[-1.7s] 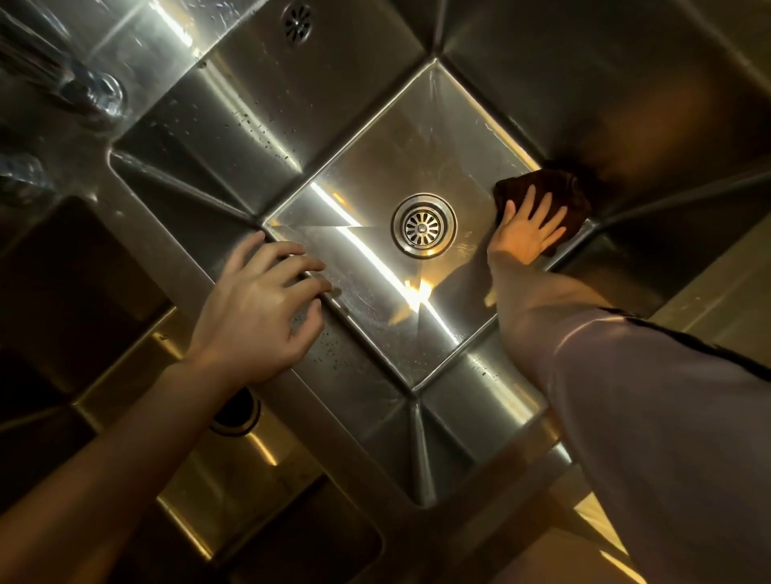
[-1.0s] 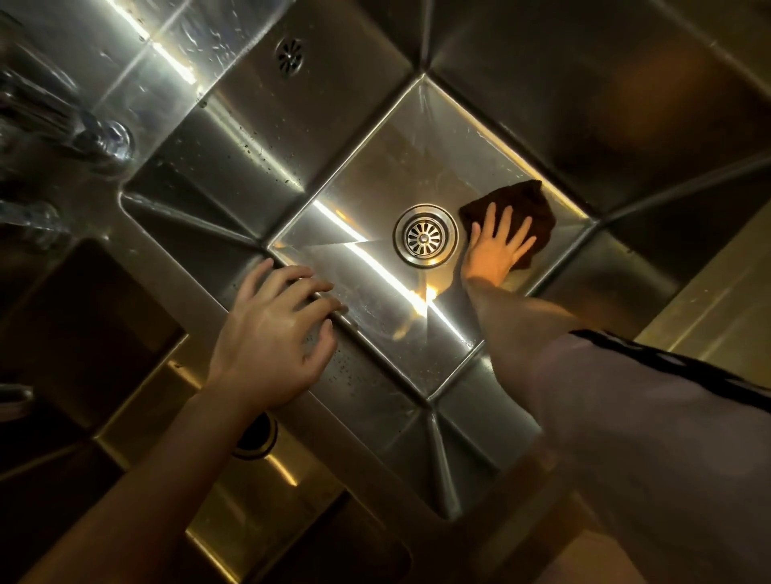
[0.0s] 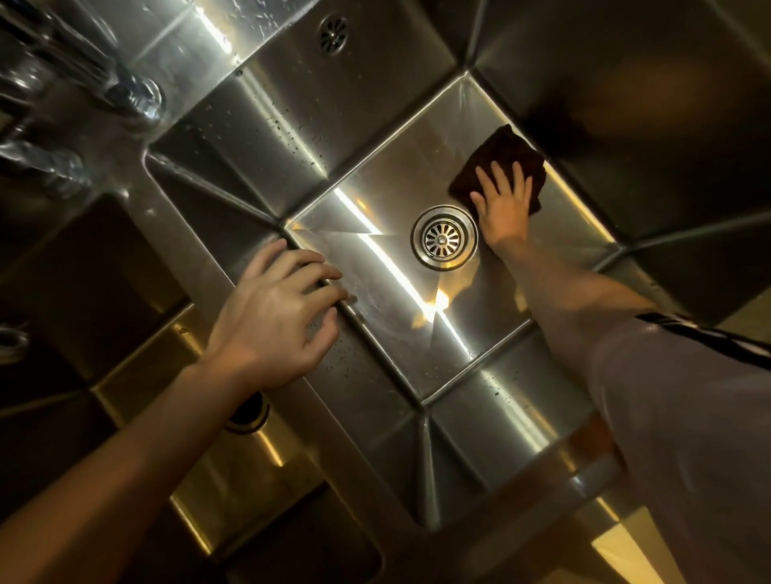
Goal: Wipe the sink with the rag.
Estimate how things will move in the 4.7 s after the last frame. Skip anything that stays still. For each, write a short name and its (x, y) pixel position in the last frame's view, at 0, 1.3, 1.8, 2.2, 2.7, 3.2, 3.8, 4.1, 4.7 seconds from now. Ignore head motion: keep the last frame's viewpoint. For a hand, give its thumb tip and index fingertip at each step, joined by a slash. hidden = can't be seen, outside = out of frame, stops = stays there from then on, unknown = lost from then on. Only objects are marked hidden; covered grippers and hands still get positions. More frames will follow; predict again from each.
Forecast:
dark brown rag: (499, 170) (463, 111) (550, 211) (573, 237) (448, 167) (346, 239) (393, 318) (382, 302) (325, 230)
left hand: (336, 312)/(341, 299) (335, 309)/(338, 297) (334, 310)/(335, 295) (333, 308)/(337, 292) (330, 306)/(336, 292) (330, 303)/(337, 297) (314, 306)/(310, 297) (320, 383)/(291, 349) (314, 371)/(287, 345)
right hand: (478, 193)/(485, 173) (448, 137)/(450, 114) (524, 221)/(541, 203) (543, 237)/(567, 226) (426, 194)/(429, 169) (351, 277)/(332, 266) (422, 338)/(388, 330) (398, 330)/(367, 312) (321, 250)/(301, 229)

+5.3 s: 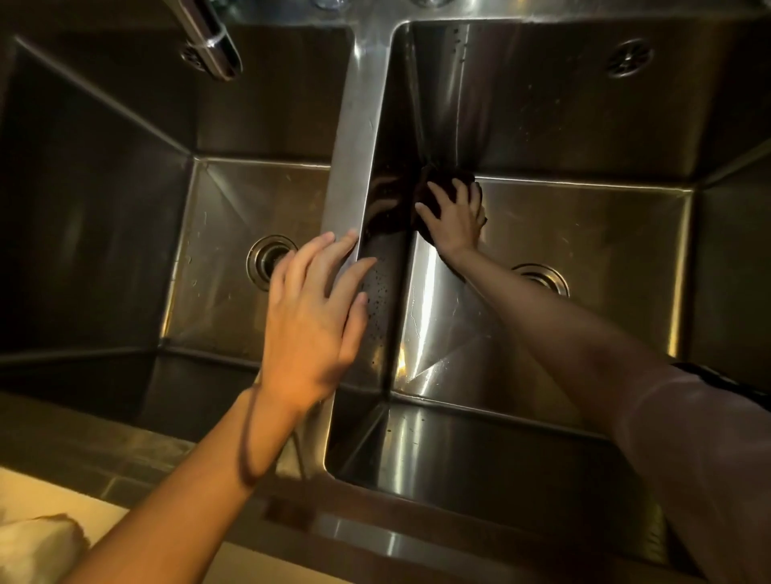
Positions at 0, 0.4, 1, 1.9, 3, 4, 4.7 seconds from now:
dark brown rag: (448, 202) (446, 202) (425, 172) (430, 203) (421, 217) (403, 205) (418, 241)
left hand: (361, 290)/(365, 258) (359, 288)/(362, 256) (358, 289)/(367, 259) (359, 289)/(365, 259) (356, 286)/(358, 239) (360, 285)/(355, 228) (360, 282)/(352, 229)
right hand: (421, 207)/(433, 186) (424, 208)/(437, 184) (417, 162)/(424, 139) (422, 207)/(425, 181) (407, 214)/(415, 182) (393, 210)/(404, 167) (407, 248)/(412, 220)

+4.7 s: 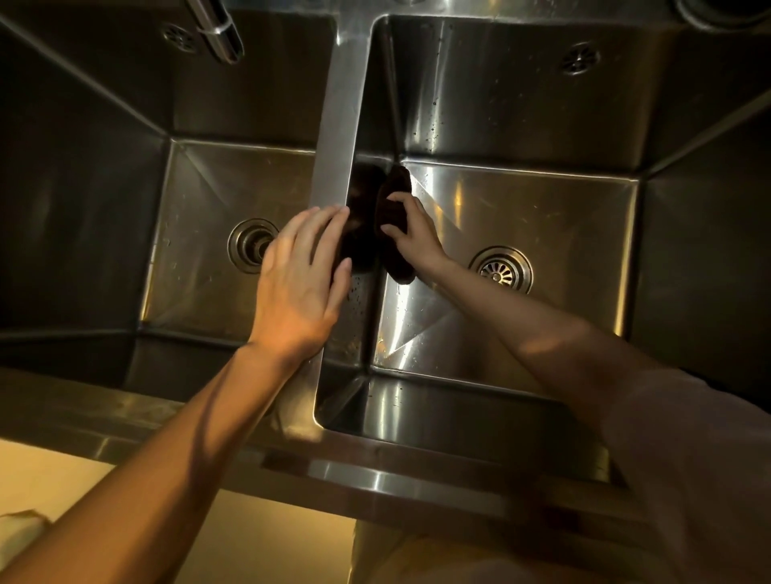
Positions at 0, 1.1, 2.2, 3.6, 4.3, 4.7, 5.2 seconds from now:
dark brown rag: (395, 223) (394, 239) (384, 258) (375, 256) (384, 283) (370, 296) (388, 299)
right hand: (385, 229)/(389, 203) (383, 241)/(387, 214) (370, 264)/(377, 228) (365, 269)/(370, 230) (372, 287)/(378, 255) (359, 312)/(364, 273) (376, 308)/(379, 280)

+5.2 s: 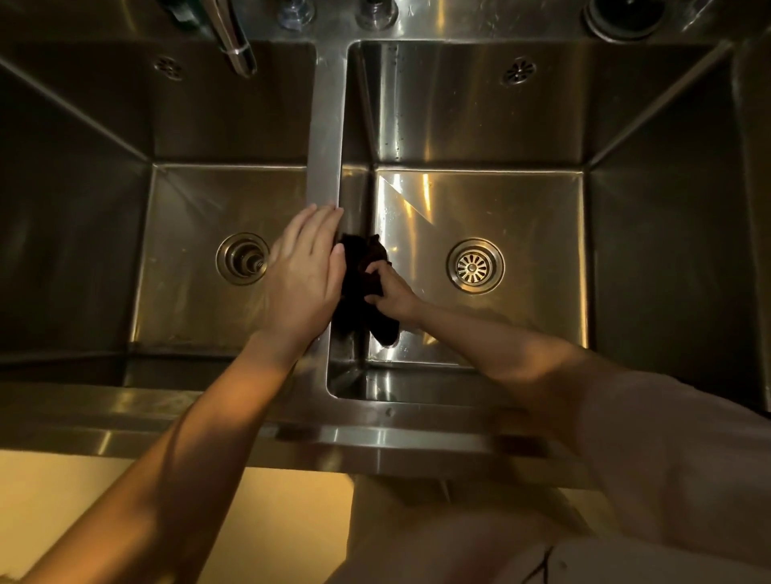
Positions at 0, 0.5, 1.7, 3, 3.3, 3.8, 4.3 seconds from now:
dark brown rag: (378, 291) (365, 306) (372, 330) (380, 343) (377, 349) (373, 360) (398, 354)
left hand: (336, 243)/(334, 211) (320, 337)/(311, 304) (317, 347)/(306, 313) (328, 351)/(309, 313) (318, 349)/(309, 314) (335, 352)/(311, 313) (333, 354)/(310, 314)
right hand: (369, 301)/(369, 275) (352, 323)/(355, 284) (360, 350)/(357, 315) (390, 363)/(372, 346) (392, 366)/(370, 349) (396, 372)/(358, 364) (415, 360)/(374, 356)

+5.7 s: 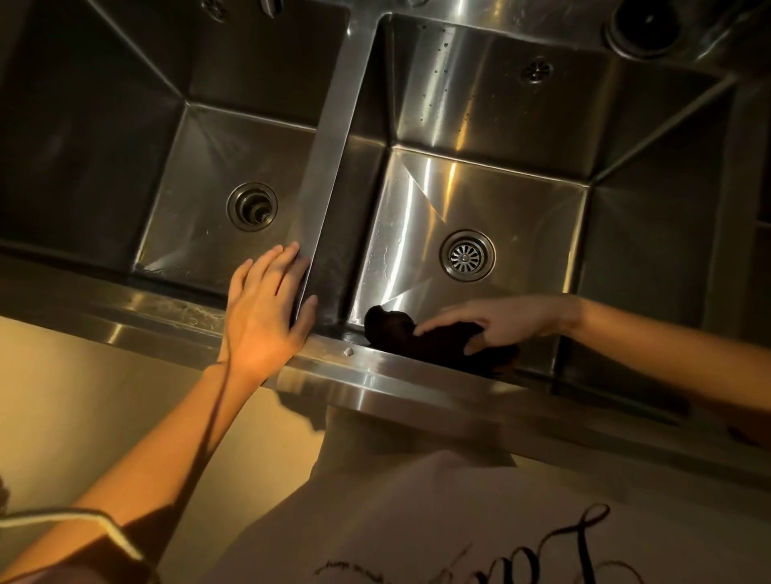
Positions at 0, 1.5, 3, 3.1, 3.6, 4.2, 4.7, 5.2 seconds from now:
dark brown rag: (436, 342) (487, 352) (550, 371) (564, 375) (510, 363) (439, 344) (441, 321) (456, 230)
left hand: (311, 294)/(302, 259) (424, 305)/(417, 297) (422, 309)/(417, 309) (421, 310)/(415, 308) (395, 296)/(391, 288) (382, 295)/(378, 289) (392, 183)/(395, 173) (419, 129)/(432, 126)
right hand: (464, 356)/(412, 336) (509, 356)/(469, 346) (558, 375)/(536, 370) (583, 383)/(565, 386) (500, 360)/(484, 349) (440, 345)/(411, 335) (450, 307)/(429, 291) (473, 227)/(489, 213)

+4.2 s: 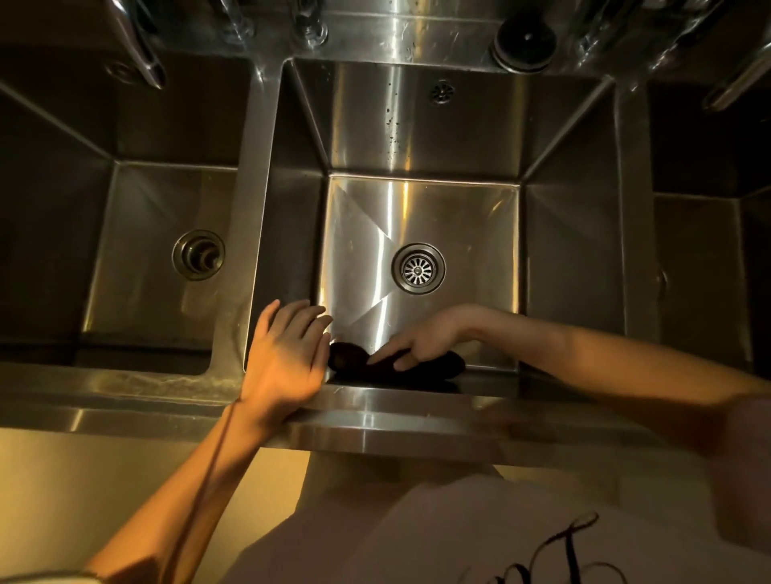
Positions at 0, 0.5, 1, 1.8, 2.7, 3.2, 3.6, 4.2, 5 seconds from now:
dark brown rag: (395, 365) (389, 345) (393, 252) (499, 218) (522, 206) (579, 138) (538, 177) (550, 158) (513, 233)
left hand: (325, 331)/(324, 323) (314, 223)/(319, 211) (335, 167)/(350, 160) (328, 181)/(353, 175) (328, 177)/(349, 177) stops
right hand: (395, 366)/(368, 360) (394, 329)/(374, 316) (407, 248)/(421, 232) (499, 219)/(518, 239) (521, 197)/(529, 209) (582, 140)/(589, 151) (542, 168)/(542, 182) (561, 162)/(564, 170) (512, 221)/(526, 237)

